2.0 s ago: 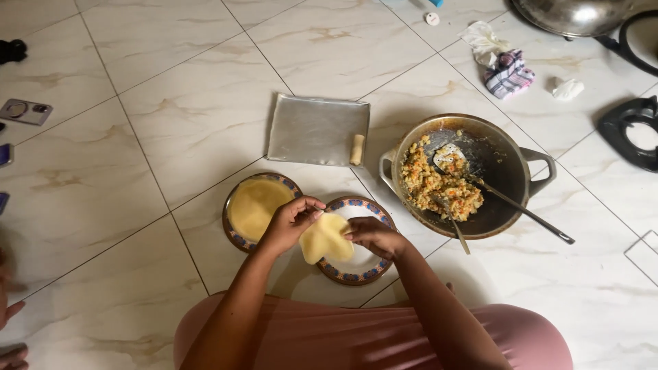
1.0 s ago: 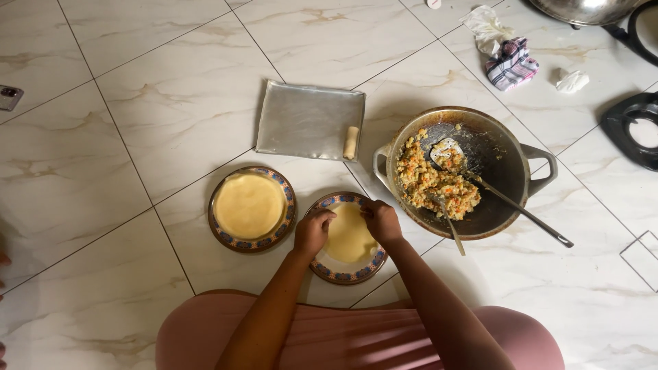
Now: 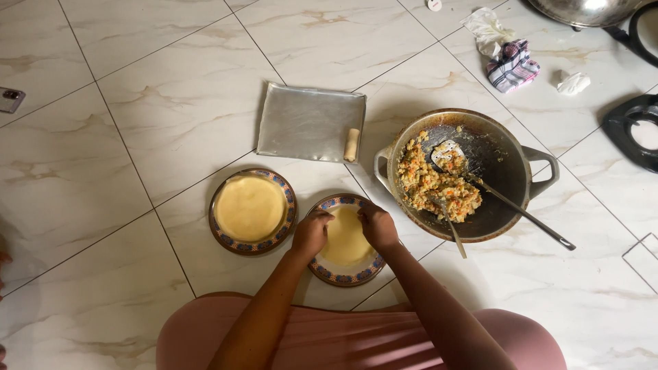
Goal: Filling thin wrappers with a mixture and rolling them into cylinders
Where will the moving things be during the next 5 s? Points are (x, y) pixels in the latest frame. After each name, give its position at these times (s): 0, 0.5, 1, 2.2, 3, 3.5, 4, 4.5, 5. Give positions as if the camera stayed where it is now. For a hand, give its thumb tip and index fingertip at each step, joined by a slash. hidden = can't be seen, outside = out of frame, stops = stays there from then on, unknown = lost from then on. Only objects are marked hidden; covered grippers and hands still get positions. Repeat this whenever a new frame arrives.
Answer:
metal spoon: (452, 227) (452, 227) (451, 206) (443, 203) (437, 209) (432, 214) (391, 230) (360, 259) (360, 254)
left hand: (325, 227)/(334, 220) (334, 229)/(339, 219) (404, 245)/(400, 225) (433, 251)/(412, 222) (430, 251)/(416, 227) (426, 252)/(412, 220) (317, 247)/(314, 223) (312, 252)/(312, 238) (313, 252)/(313, 237)
right hand: (361, 217)/(360, 214) (376, 236)/(371, 228) (451, 225)/(460, 226) (452, 220)/(450, 219) (436, 221)/(434, 223) (437, 214)/(433, 210) (409, 243)/(406, 239) (384, 259)/(380, 262) (385, 259)/(378, 262)

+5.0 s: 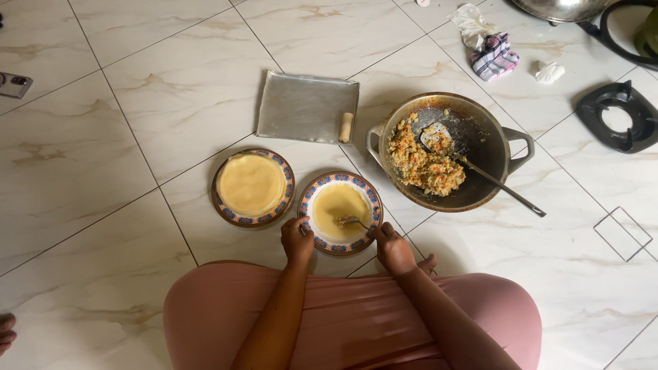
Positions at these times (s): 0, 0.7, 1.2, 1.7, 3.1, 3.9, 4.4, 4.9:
metal spoon: (357, 223) (356, 221) (357, 220) (368, 219) (356, 223) (353, 221) (361, 216) (450, 188)
left hand: (310, 233)/(310, 219) (311, 233)/(309, 219) (311, 232)/(309, 219) (311, 234)/(309, 219) (310, 228)/(307, 215) (305, 224)/(305, 206) stops
right hand: (380, 236)/(373, 238) (380, 237)/(372, 239) (378, 234)/(375, 237) (387, 230)/(386, 232) (375, 235)/(375, 237) (369, 233)/(369, 236) (377, 234)/(377, 232) (446, 201)/(444, 198)

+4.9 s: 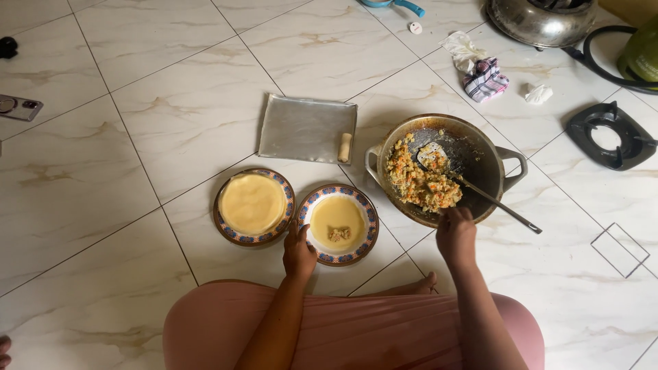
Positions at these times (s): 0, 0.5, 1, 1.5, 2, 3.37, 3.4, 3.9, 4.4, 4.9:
metal spoon: (445, 205) (432, 210) (426, 204) (423, 206) (420, 204) (354, 235) (353, 237) (353, 238) (359, 233) (435, 204)
right hand: (442, 217)/(440, 214) (439, 233)/(438, 230) (439, 225)/(438, 222) (437, 227)/(433, 229) (433, 216)/(428, 215) (375, 252)/(369, 250) (375, 252)/(369, 250) (375, 253)/(368, 253) (376, 245)/(371, 244) (440, 222)/(440, 214)

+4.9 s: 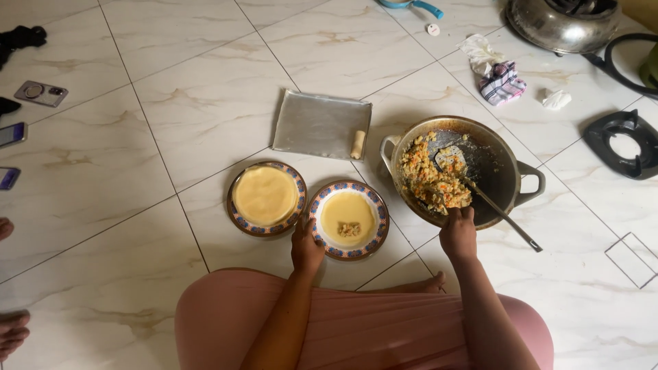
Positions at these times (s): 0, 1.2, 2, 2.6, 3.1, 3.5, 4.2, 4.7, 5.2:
metal spoon: (445, 201) (444, 220) stops
left hand: (318, 243)/(315, 220) (318, 243)/(320, 224) (370, 271)/(363, 246) (376, 266)/(364, 237) (376, 269)/(369, 239) (379, 263)/(374, 241) (377, 262)/(373, 245) (378, 260)/(373, 245) (330, 230)/(328, 217)
right hand: (450, 220)/(450, 212) (365, 239)/(363, 243) (353, 233)/(358, 232) (369, 223)/(376, 215) (369, 217)/(371, 217) (368, 219)/(366, 214) (359, 221)/(356, 216) (361, 226)/(356, 215) (371, 223)/(364, 219)

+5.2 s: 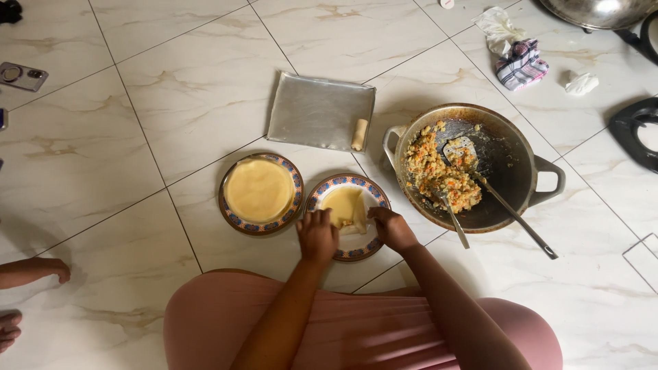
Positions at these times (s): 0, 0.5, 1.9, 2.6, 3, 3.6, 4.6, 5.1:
left hand: (332, 226)/(330, 212) (324, 213)/(323, 213) (328, 200)/(329, 197) (327, 213)/(323, 208) (329, 215)/(326, 207) (324, 220)/(328, 216) (340, 212)/(333, 201) (326, 218)/(333, 215)
right hand: (376, 220)/(369, 215) (350, 240)/(342, 236) (345, 246)/(337, 233) (342, 246)/(335, 233) (342, 246)/(335, 234) (343, 246)/(335, 235) (357, 243)/(349, 236) (369, 227)/(362, 224)

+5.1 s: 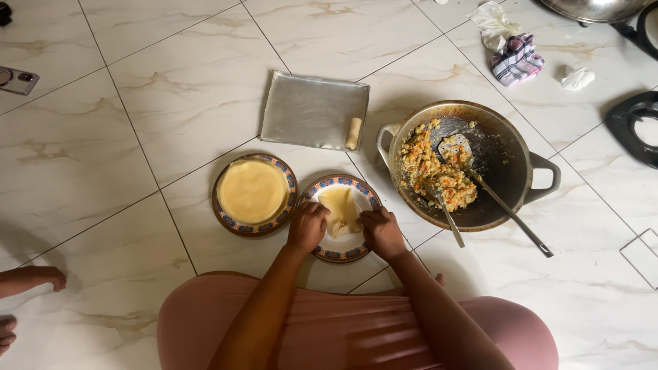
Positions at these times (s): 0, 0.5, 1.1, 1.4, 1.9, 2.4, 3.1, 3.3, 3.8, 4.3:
left hand: (321, 217)/(328, 214) (337, 240)/(337, 232) (330, 229)/(334, 225) (328, 222)/(332, 220) (338, 231)/(347, 219) (339, 230)/(347, 220) (339, 230)/(347, 221) (338, 229)/(346, 220) (339, 230)/(346, 220) (336, 227)/(342, 216)
right hand: (364, 225)/(357, 222) (357, 228)/(354, 229) (357, 222)/(356, 219) (353, 214)/(353, 214) (359, 202)/(356, 200) (354, 200)/(350, 201) (344, 210)/(347, 213) (345, 207)/(346, 210) (346, 210)/(346, 210) (357, 231)/(346, 210)

